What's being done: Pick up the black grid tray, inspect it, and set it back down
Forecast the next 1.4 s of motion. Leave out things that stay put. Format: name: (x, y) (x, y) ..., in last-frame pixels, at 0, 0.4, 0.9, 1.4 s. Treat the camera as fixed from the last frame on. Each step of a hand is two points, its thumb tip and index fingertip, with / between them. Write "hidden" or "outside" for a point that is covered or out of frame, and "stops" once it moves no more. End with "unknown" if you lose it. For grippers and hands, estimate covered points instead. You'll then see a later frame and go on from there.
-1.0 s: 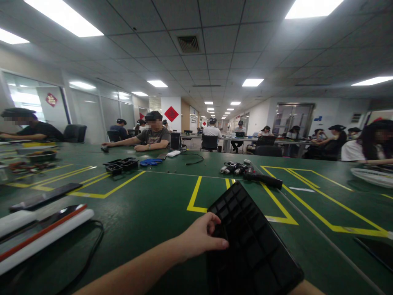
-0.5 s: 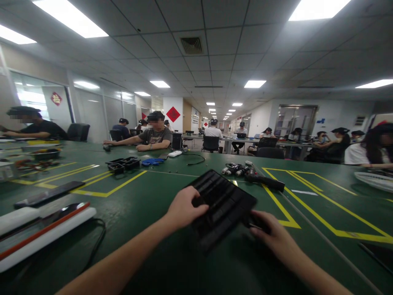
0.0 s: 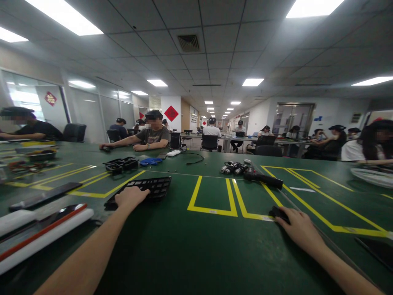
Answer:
left hand: (149, 189)/(140, 193) (174, 197)/(183, 192) (181, 203)/(181, 206) (153, 171)/(153, 171)

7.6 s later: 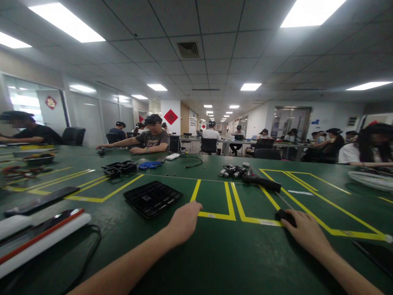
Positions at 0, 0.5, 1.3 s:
left hand: (195, 211)/(200, 211) (206, 229)/(208, 230) (152, 198)/(151, 194)

